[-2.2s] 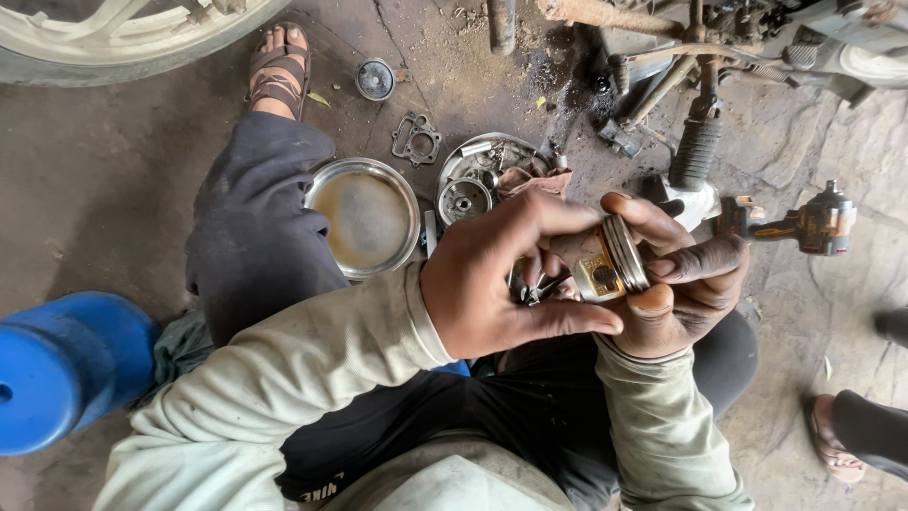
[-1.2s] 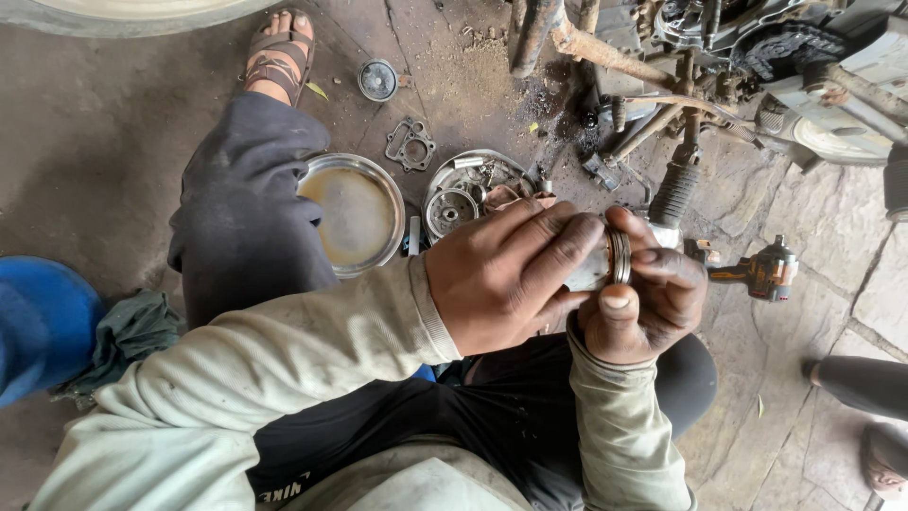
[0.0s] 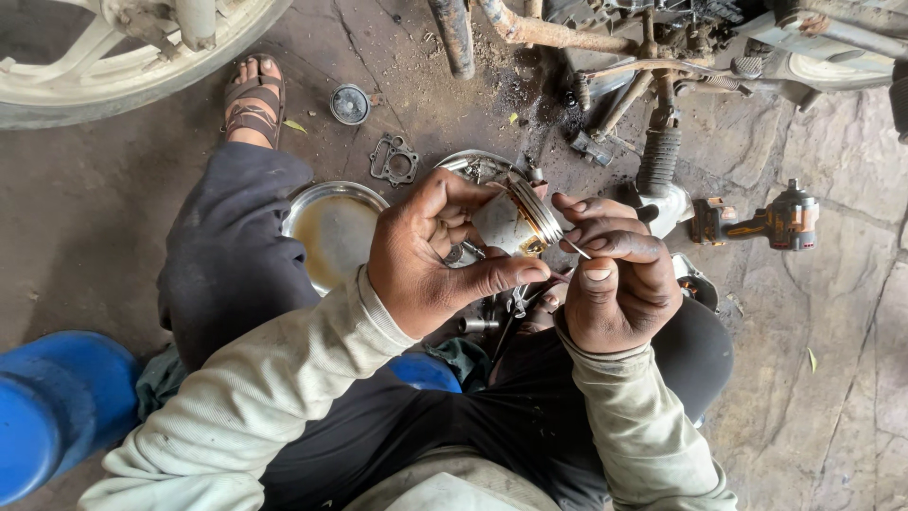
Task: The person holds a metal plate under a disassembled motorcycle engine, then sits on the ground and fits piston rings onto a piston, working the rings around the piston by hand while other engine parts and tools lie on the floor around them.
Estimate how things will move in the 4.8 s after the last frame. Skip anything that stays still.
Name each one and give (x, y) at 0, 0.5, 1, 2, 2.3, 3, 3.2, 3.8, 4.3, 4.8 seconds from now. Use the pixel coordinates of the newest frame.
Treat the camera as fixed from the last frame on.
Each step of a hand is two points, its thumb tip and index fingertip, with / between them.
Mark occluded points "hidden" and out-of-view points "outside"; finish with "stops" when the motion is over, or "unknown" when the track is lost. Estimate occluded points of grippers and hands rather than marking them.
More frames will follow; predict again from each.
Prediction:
metal piston: (518, 221) (514, 217) (515, 217) (517, 215) (521, 234) (524, 249) (522, 240) (537, 241) (539, 228) (533, 244)
thin piston ring: (558, 231) (549, 231) (541, 221) (547, 224) (548, 236) (554, 251) (548, 238) (573, 243) (561, 230) (560, 244)
left hand: (526, 280)/(500, 206) (517, 270)/(495, 206) (509, 245)/(503, 206) (488, 213)/(502, 195) (495, 224)/(513, 219) (534, 287)/(514, 224) (539, 280)/(520, 205) (522, 272)/(517, 225) (540, 273)/(536, 215) (526, 272)/(551, 195)
right hand: (595, 267)/(595, 250) (577, 270)/(583, 249) (557, 284)/(563, 256) (569, 269)/(570, 253) (566, 278)/(568, 260) (577, 301)/(581, 271) (568, 280)/(575, 260) (599, 293)/(600, 269) (575, 280)/(584, 261) (573, 300)/(585, 267)

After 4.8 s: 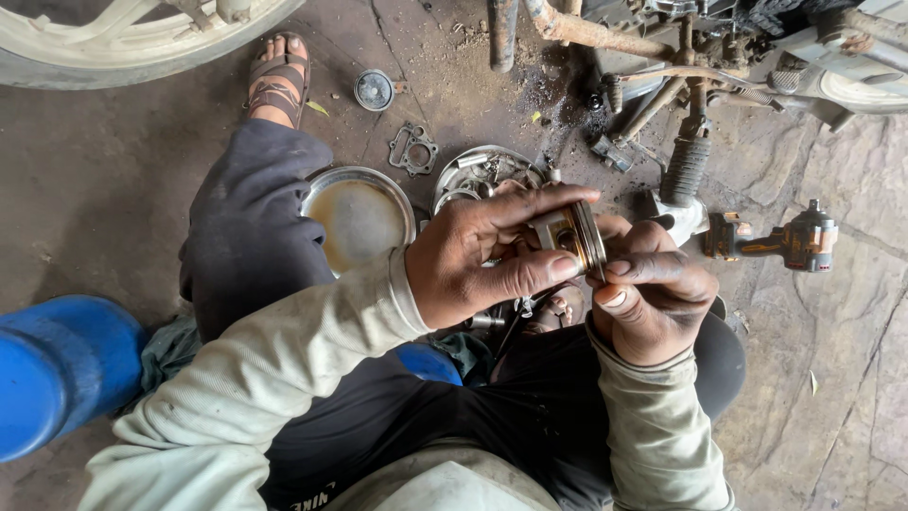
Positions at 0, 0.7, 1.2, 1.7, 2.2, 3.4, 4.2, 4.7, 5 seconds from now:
metal piston: (570, 241) (572, 248) (581, 250) (562, 242) (570, 257) (590, 240) (576, 243) (592, 259) (586, 264)
left hand: (564, 269)/(592, 194) (568, 283)/(586, 203) (587, 291)/(586, 177) (571, 289)/(580, 193) (573, 287)/(601, 199) (575, 295)/(589, 195) (567, 286)/(581, 193) (592, 323)/(614, 204) (578, 314)/(607, 215)
right hand: (604, 302)/(618, 270) (606, 312)/(618, 286) (613, 291)/(620, 272) (614, 289)/(622, 237) (600, 267)/(608, 254) (639, 277)/(623, 214) (607, 275)/(610, 217) (631, 294)/(636, 222) (624, 300)/(625, 233)

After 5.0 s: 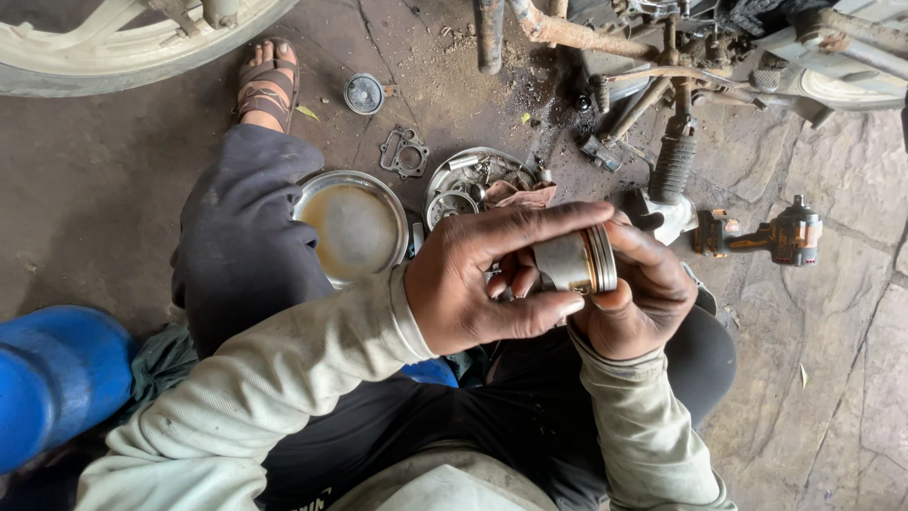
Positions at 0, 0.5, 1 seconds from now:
left hand: (567, 310)/(594, 212) (578, 327)/(613, 206) (578, 296)/(610, 213)

